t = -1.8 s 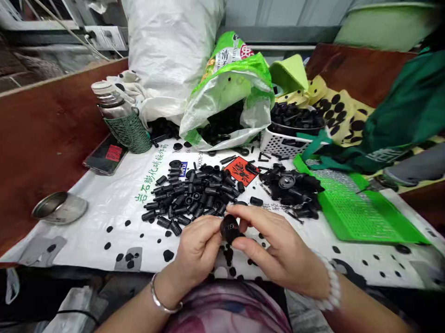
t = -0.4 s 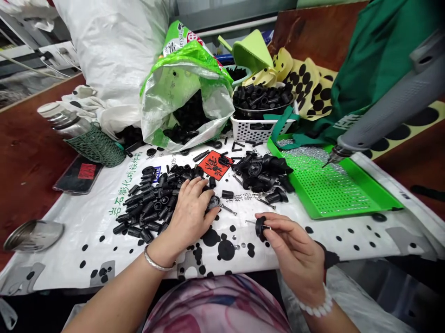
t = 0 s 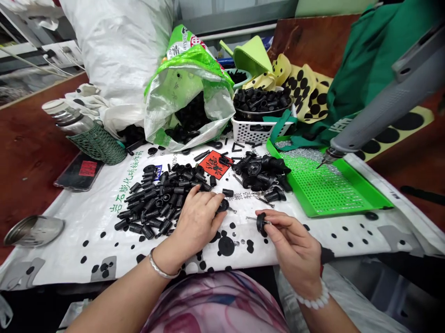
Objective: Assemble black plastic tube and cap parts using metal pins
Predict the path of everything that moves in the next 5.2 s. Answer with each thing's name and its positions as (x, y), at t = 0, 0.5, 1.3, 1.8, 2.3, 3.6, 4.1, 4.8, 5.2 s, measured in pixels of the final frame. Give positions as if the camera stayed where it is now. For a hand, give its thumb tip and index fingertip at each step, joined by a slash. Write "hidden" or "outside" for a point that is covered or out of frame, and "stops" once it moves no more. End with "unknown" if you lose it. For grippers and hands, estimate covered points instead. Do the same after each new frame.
black round cap with metal pin: (261, 223) (261, 225) (259, 227) (258, 227) (257, 228) (227, 233) (218, 234) (212, 240) (208, 232)
black plastic tube: hidden hidden hidden hidden (211, 176) (211, 223) (209, 230) (204, 238) (200, 231)
short black plastic sleeve: (228, 192) (228, 192) (224, 181) (220, 176) (225, 182) stops
left hand: (225, 211)/(226, 197) (198, 221)/(201, 210) (223, 173)/(230, 173) (219, 169)/(223, 162) (220, 177)/(211, 178) (208, 215)/(215, 214) (203, 221)/(210, 223) (201, 233)/(206, 231) (198, 226)/(203, 224)
right hand: (267, 225)/(266, 221) (265, 226)/(264, 222) (264, 230)/(262, 226) (264, 231)/(263, 225) (263, 234)/(262, 226) (233, 238)/(227, 232) (219, 246)/(214, 225) (215, 249)/(202, 228) (207, 256)/(203, 215)

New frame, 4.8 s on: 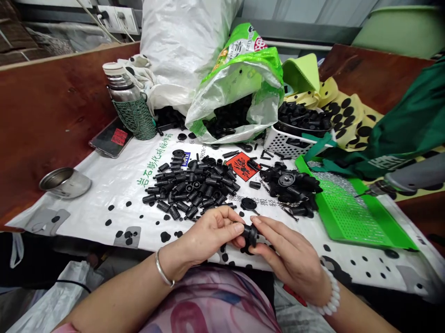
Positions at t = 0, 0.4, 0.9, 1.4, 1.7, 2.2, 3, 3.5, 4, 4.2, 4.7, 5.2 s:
black round cap with metal pin: (252, 235) (251, 227) (253, 227) (256, 227) (259, 230) (278, 224) (270, 200) stops
black plastic tube: (245, 231) (244, 224) (245, 224) (245, 224) (247, 228) (265, 221) (263, 205) stops
black round cap: (248, 203) (248, 203) (248, 203) (248, 203) (248, 203) (248, 203) (248, 203) (251, 202) (240, 200) (237, 205) (235, 207) (239, 213)
left hand: (252, 226)/(245, 226) (251, 219)/(244, 218) (249, 220)/(243, 218) (248, 223)/(246, 220) (249, 234)/(255, 230) (247, 227)/(259, 211) (236, 214)/(239, 209) (256, 209)/(248, 198) (243, 205)/(245, 193) (240, 212)/(241, 198) (238, 212)/(240, 198) (241, 218)/(244, 202)
right hand: (255, 245)/(249, 221) (251, 248)/(253, 209) (251, 242)/(248, 213) (258, 238)/(254, 208) (257, 224)/(252, 244) (275, 223)/(265, 215) (277, 206)/(284, 201) (259, 216)/(257, 208) (263, 216)/(261, 204) (264, 216)/(259, 208) (266, 214)/(262, 217) (274, 222)/(274, 219)

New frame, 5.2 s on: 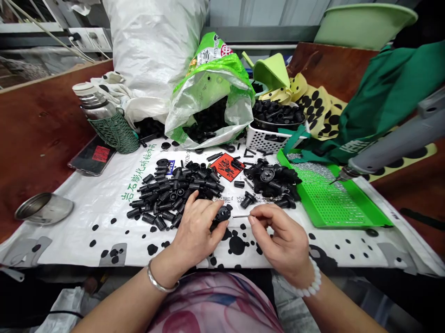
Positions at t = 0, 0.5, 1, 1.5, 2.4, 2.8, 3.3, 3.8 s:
black round cap: (222, 215) (226, 218) (225, 221) (228, 224) (233, 235) (233, 232) (230, 232) (231, 239)
left hand: (224, 220)/(225, 203) (230, 223)/(228, 210) (236, 228)/(229, 213) (239, 232)/(234, 216) (221, 227)/(231, 226) (221, 227)/(232, 226) (218, 227)/(231, 225) (221, 231)/(234, 230)
right hand: (253, 219)/(251, 217) (240, 223)/(234, 225) (230, 223)/(230, 225) (232, 221)/(234, 225) (236, 237)/(234, 225) (233, 244)/(234, 223) (231, 241)/(227, 224) (238, 240)/(231, 235)

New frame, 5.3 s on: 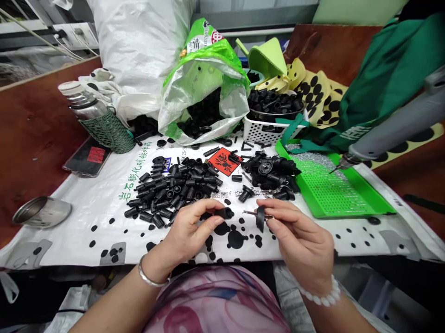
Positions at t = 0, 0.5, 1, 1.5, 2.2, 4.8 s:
black round cap: (261, 218) (244, 237) (234, 230) (232, 231) (230, 226) hidden
metal pin: (250, 213) (252, 237) hidden hidden hidden hidden
black plastic tube: (222, 214) (230, 234) (224, 224) (225, 228) (222, 225) hidden
left hand: (220, 216)/(223, 208) (225, 227)/(229, 224) (219, 211)/(231, 204) (219, 220)/(230, 203) (215, 216)/(226, 198) unknown
right hand: (267, 218)/(265, 213) (254, 240)/(247, 233) (240, 239)/(232, 212) (231, 233)/(228, 231) (225, 240)/(224, 212) unknown

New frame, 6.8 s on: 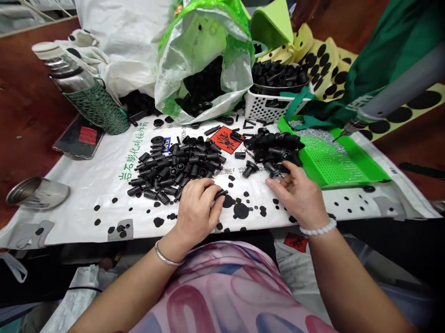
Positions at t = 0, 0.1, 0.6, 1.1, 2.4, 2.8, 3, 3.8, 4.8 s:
black plastic tube: (220, 194) (221, 192) (220, 193) (204, 169) (188, 178) (203, 194) (214, 198) (226, 217) (236, 218)
thin black plastic insert: hidden hidden (239, 146) (210, 169) (198, 170) (213, 193) (223, 197) (237, 219) (245, 218)
left hand: (221, 197)/(221, 189) (221, 196)/(222, 189) (220, 196)/(221, 190) (206, 179)/(205, 168) (182, 177)/(186, 173) (199, 196)/(200, 192) (210, 199)/(209, 194) (225, 200)/(225, 221) (235, 226)/(239, 216)
right hand: (269, 178)/(281, 162) (273, 180)/(284, 165) (239, 155)/(242, 156) (211, 171)/(215, 168) (207, 170)/(204, 167) (217, 195)/(208, 191) (226, 200)/(219, 197) (242, 227)/(237, 225) (249, 214)/(250, 228)

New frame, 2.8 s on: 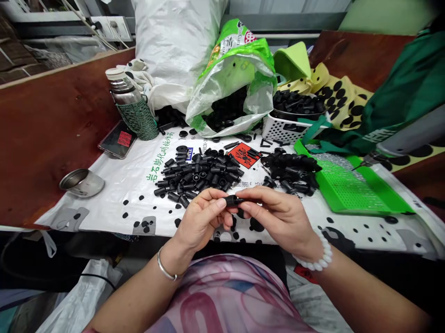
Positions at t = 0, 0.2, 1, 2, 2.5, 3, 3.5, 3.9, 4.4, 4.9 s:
black plastic tube: (230, 201) (240, 206) (249, 225) (257, 228) (259, 227) (255, 225) (253, 217) (256, 222) (254, 222) (254, 214)
thin black plastic insert: (240, 201) (249, 205) (259, 228) (266, 229) (265, 228) (264, 225) (261, 219) (262, 222) (262, 223) (264, 215)
left hand: (229, 201)/(226, 199) (239, 206)/(234, 202) (249, 209)/(246, 229) (256, 235)/(261, 226) (258, 224)/(254, 223) (254, 231)/(259, 221) (253, 212)/(250, 213) (255, 217)/(252, 217) (257, 225)/(253, 218) (254, 211)/(250, 207)
right hand: (243, 203)/(235, 198) (251, 209)/(244, 205) (263, 236)/(260, 233) (269, 226)/(269, 240) (269, 234)/(265, 235) (268, 223)/(268, 241) (268, 225)/(263, 215) (268, 229)/(260, 226) (267, 228)/(264, 229) (260, 225)/(260, 209)

